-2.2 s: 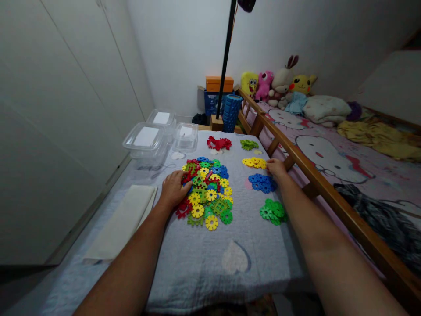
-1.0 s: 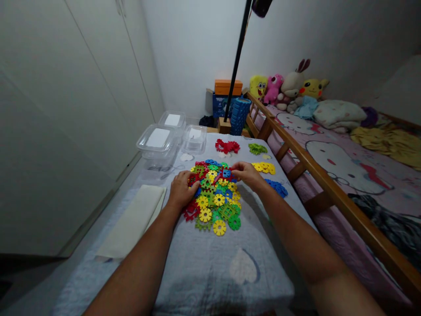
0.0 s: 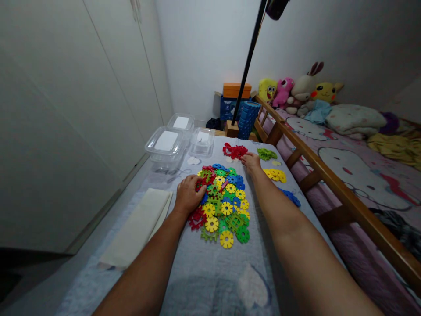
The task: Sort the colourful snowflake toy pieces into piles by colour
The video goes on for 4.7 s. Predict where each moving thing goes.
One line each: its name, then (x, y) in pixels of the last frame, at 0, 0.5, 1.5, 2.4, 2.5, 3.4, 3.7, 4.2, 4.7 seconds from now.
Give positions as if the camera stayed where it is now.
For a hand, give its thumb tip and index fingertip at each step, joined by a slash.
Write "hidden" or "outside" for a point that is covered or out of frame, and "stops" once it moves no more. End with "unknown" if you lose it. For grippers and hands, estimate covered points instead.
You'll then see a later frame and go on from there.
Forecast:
red snowflake piece: (224, 184) (224, 184) (226, 185) hidden hidden (236, 156) (235, 155) (235, 154) hidden
right hand: (242, 157)/(246, 154) (244, 161)/(247, 160) (229, 186)/(230, 183) unknown

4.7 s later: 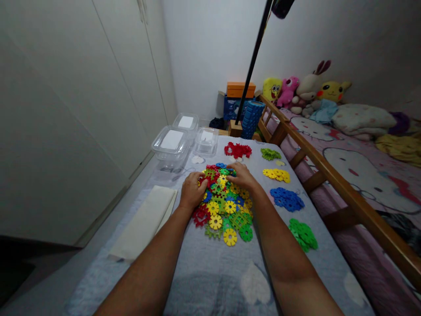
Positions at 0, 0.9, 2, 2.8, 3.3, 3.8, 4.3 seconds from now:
green snowflake piece: (224, 172) (227, 173) (228, 173) (298, 214) (300, 229) stops
left hand: (206, 180)/(206, 178) (207, 181)/(206, 179) (207, 181)/(207, 180) (216, 185)/(213, 179) (214, 185)/(210, 179) (211, 183)/(208, 179) (210, 182)/(209, 181)
right hand: (228, 178)/(225, 170) (230, 179)/(225, 171) (230, 176)/(225, 176) (299, 213)/(298, 210) (302, 231)/(301, 229) (299, 228)/(294, 224) (234, 202)/(231, 199)

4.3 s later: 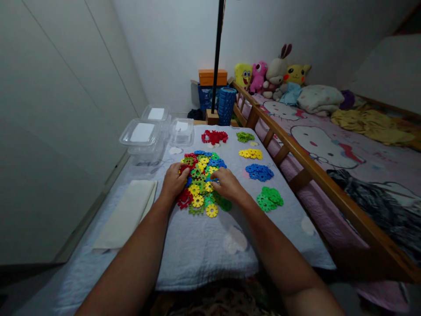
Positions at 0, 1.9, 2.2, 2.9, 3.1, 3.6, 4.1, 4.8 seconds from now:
yellow snowflake piece: hidden (203, 160) (203, 160) (203, 160) (203, 160) (202, 162) (212, 158) (244, 149)

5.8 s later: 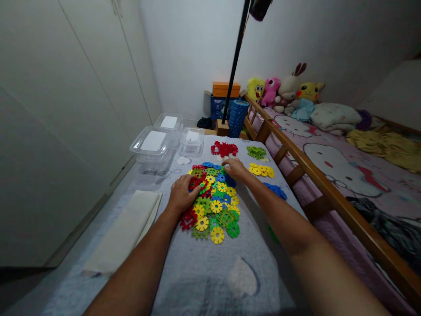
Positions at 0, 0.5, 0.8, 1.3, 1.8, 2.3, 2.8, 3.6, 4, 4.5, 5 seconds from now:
blue snowflake piece: (217, 167) (218, 166) (247, 166) (273, 187) (276, 189) hidden hidden hidden hidden hidden hidden
blue snowflake piece: hidden hidden (221, 178) (221, 178) (221, 178) (221, 178) (222, 178) (267, 188) (267, 189) hidden hidden
right hand: (225, 168)/(221, 166) (221, 165)/(217, 165) (249, 165)/(247, 162) (276, 185)/(275, 185) (278, 187)/(277, 186) (242, 177)/(239, 177) (222, 181)/(223, 176) (269, 189)/(269, 189) (271, 189)/(268, 188) (241, 181)/(239, 180) (210, 168)/(204, 161)

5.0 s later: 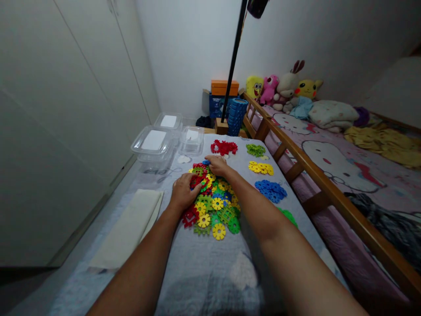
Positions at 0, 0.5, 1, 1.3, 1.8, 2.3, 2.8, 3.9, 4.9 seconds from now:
blue snowflake piece: (206, 162) (212, 169) (217, 174) (229, 178) (269, 186) (274, 190) hidden hidden hidden
yellow snowflake piece: hidden hidden hidden hidden hidden hidden (233, 190) (233, 190) (266, 167)
right hand: (210, 166)/(205, 159) (215, 169)/(211, 168) (218, 178)/(214, 170) (231, 181)/(228, 176) (274, 187)/(271, 186) (276, 191)/(274, 191) (270, 221)/(271, 211) (248, 200)/(246, 195) (269, 169)/(270, 167)

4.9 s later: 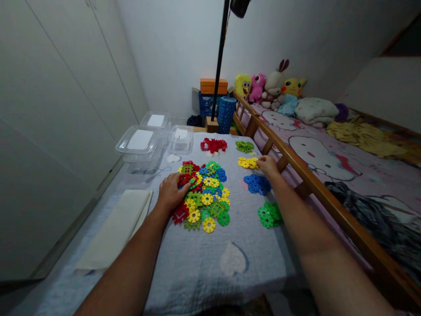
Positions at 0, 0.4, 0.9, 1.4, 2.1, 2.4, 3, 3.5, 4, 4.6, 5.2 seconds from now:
blue snowflake piece: (222, 176) (222, 176) (222, 176) (222, 176) (223, 173) (224, 175) (258, 178) (258, 179) (260, 180) hidden hidden
yellow snowflake piece: (224, 191) (224, 191) (224, 191) (224, 191) (224, 191) (224, 191) (224, 191) (224, 191) (225, 192) (233, 185) (259, 163)

